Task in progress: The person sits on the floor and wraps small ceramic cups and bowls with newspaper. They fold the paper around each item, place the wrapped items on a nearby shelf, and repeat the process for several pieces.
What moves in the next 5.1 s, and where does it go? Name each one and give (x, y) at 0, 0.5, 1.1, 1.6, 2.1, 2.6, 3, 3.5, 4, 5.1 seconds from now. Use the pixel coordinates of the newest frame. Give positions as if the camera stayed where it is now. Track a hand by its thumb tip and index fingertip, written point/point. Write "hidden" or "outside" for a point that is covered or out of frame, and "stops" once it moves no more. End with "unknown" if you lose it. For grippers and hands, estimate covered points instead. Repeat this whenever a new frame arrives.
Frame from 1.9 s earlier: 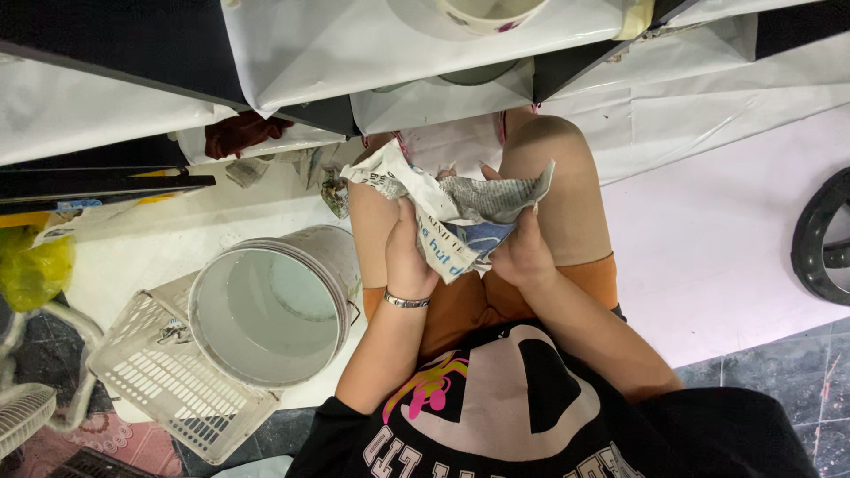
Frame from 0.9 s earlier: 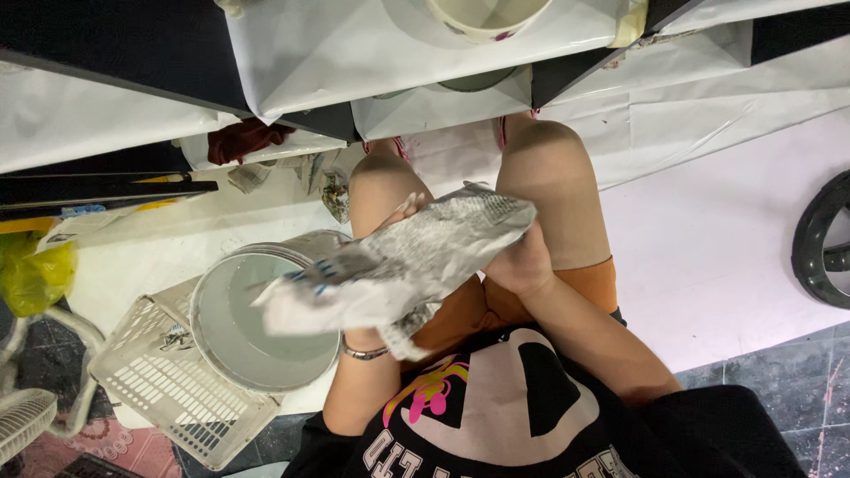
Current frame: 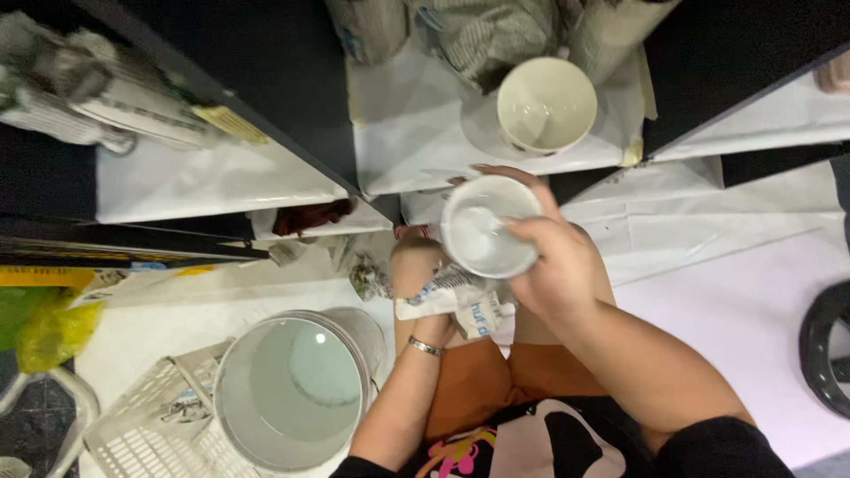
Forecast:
newspaper sheet with blue headline: (452, 300) (461, 289) (452, 300) (478, 294) (528, 416) (569, 398) (565, 376) (558, 362) (564, 363) (573, 344)
light blue ceramic cup: (491, 226) (391, 89) (381, 102) hidden hidden hidden hidden hidden hidden hidden
left hand: (451, 279)/(457, 271) (449, 279)/(452, 270) (434, 272)/(446, 263) (445, 285)/(456, 266) (532, 388)/(550, 363) (509, 395)/(542, 384) (499, 401)/(507, 384) (514, 361)/(518, 349) (540, 395)/(535, 364) (565, 366)/(548, 310)
right hand: (518, 226)/(490, 171) (414, 75)/(424, 35) (416, 269)/(449, 208) (549, 376)/(568, 343) (579, 445)/(552, 443) (637, 438)/(615, 435) (606, 439)/(602, 414) (602, 374)/(599, 358) (601, 371)/(597, 352) (603, 352)/(631, 325)

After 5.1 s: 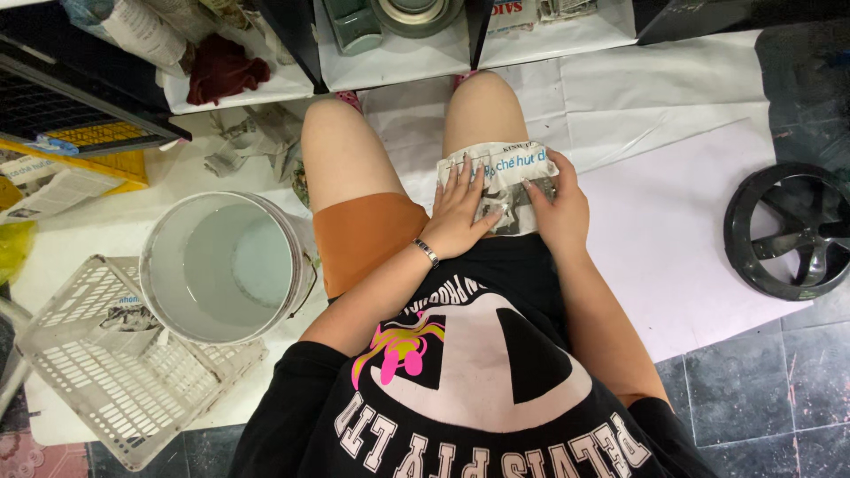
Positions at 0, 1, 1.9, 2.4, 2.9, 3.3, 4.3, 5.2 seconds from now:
newspaper sheet with blue headline: (502, 189) (501, 176) (488, 187) (491, 185) (494, 183) (505, 195) (496, 211) (487, 203)
left hand: (498, 214)/(479, 166) (500, 236)/(484, 167) (434, 208)/(441, 185) (468, 232)/(460, 178) (507, 222)/(495, 163) (511, 222)/(499, 161) (492, 254)/(509, 189) (456, 204)/(460, 206)
right hand: (527, 186)/(549, 151) (477, 195)/(472, 160) (477, 203)/(471, 172) (482, 200)/(473, 175) (526, 179)/(535, 154) (543, 192)/(559, 187) (541, 253)/(516, 230) (520, 196)/(519, 190)

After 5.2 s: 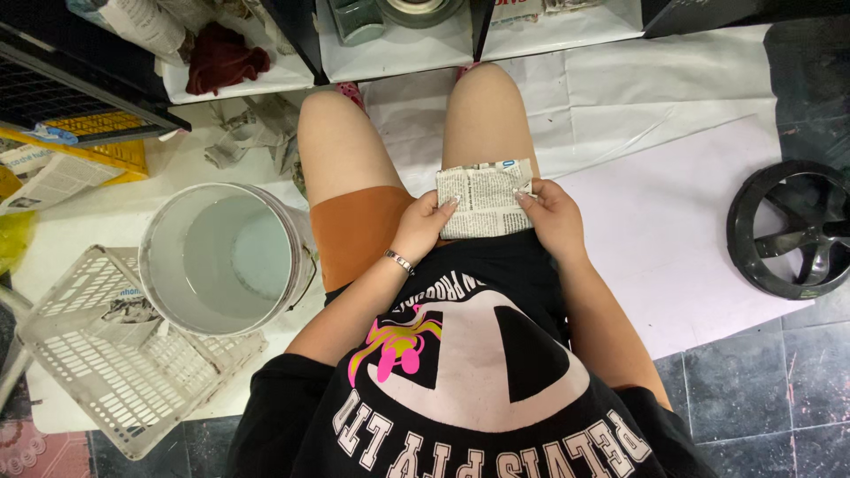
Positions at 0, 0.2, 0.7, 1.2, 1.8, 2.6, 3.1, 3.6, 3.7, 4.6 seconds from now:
newspaper sheet with blue headline: (485, 200) (484, 198) (482, 198) (494, 184) (475, 196) (583, 77) hidden hidden hidden hidden
left hand: (454, 201)/(458, 202) (451, 189)/(442, 206) (460, 190)/(437, 167) (470, 201)/(445, 157) (445, 190)/(439, 169) (422, 168)/(442, 166) (441, 159)/(457, 160) (442, 169)/(454, 163) (445, 170)/(456, 166) (457, 190)/(464, 186)
right hand: (518, 194)/(518, 187) (518, 195)/(525, 189) (511, 204)/(526, 187) (422, 287)/(401, 254) (482, 210)/(490, 171) (597, 96)/(586, 95) outside outside (599, 1)/outside (478, 83)/(481, 76)

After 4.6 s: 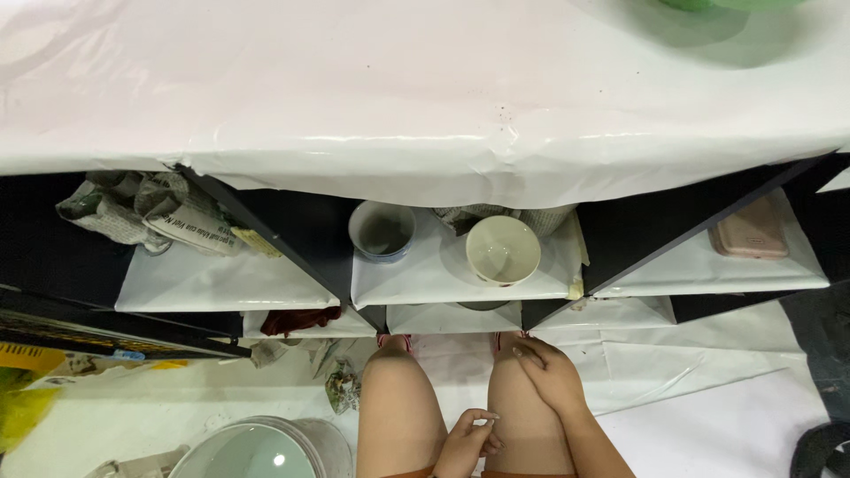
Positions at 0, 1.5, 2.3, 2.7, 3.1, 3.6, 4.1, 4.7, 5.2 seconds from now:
newspaper sheet with photo and blue print: hidden (439, 211) (464, 437) (470, 442) (477, 443) (479, 443) (478, 448) (471, 461) (468, 465)
left hand: (487, 426)/(494, 420) (493, 420)/(494, 417) (429, 406)/(467, 398) (441, 416)/(460, 403) (461, 430)/(469, 400) (452, 417)/(468, 402) (442, 412)/(467, 402) (435, 408)/(474, 410) (437, 406)/(468, 404)
right hand: (518, 354)/(520, 338) (438, 209)/(447, 173) outside/(471, 461) outside/(489, 450) (476, 477)/(482, 451) (490, 470)/(496, 464) outside outside outside

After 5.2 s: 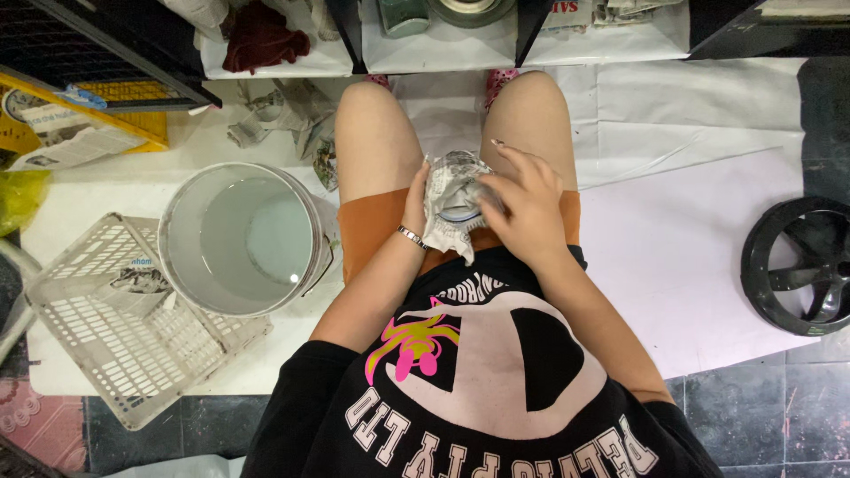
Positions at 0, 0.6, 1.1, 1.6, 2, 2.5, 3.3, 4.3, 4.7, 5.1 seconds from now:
newspaper sheet with photo and blue print: (457, 199) (461, 194) (464, 189) (467, 194) (490, 160) (476, 163) (525, 162) (473, 146) (448, 169) (495, 187)
blue and white checkered cup: (460, 210) (464, 208) (461, 209) (467, 206) (475, 176) (469, 163) hidden (506, 188) (490, 194) (449, 171)
left hand: (427, 162)/(461, 163) (429, 157)/(462, 157) (423, 154)/(460, 154) (429, 154)/(469, 159) (434, 162)/(464, 157) (419, 159)/(464, 160) (516, 213)/(520, 172) (404, 173)/(378, 150) (498, 200)/(470, 150) (422, 168)/(430, 138)
right hand: (482, 202)/(483, 180) (489, 195)/(492, 191) (474, 220)/(495, 161) (509, 180)/(508, 173) (544, 132)/(541, 135) (487, 186)/(486, 163) (540, 177)/(507, 158) (510, 199)/(494, 185) (500, 206)/(492, 188) (520, 183)/(512, 168)

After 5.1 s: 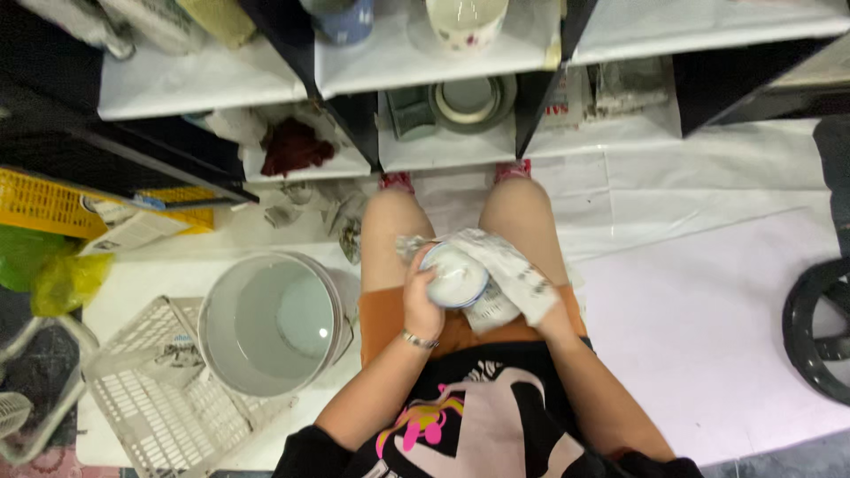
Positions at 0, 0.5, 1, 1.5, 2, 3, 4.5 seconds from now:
newspaper sheet with photo and blue print: (502, 276) (479, 245) (472, 242) (472, 244) (472, 240) (478, 231) (526, 267)
blue and white checkered cup: (453, 275) (356, 65) outside outside outside outside hidden
left hand: (429, 270)/(437, 242) (321, 76)/(317, 46) outside outside (369, 15)/outside (401, 58)/(376, 8) (482, 314)/(501, 289)
right hand: (525, 272)/(517, 258) (535, 255)/(520, 244) (532, 242)/(521, 235) (532, 239)/(515, 240) (531, 235)/(515, 232) (540, 238)/(519, 237) (566, 344)/(562, 317)

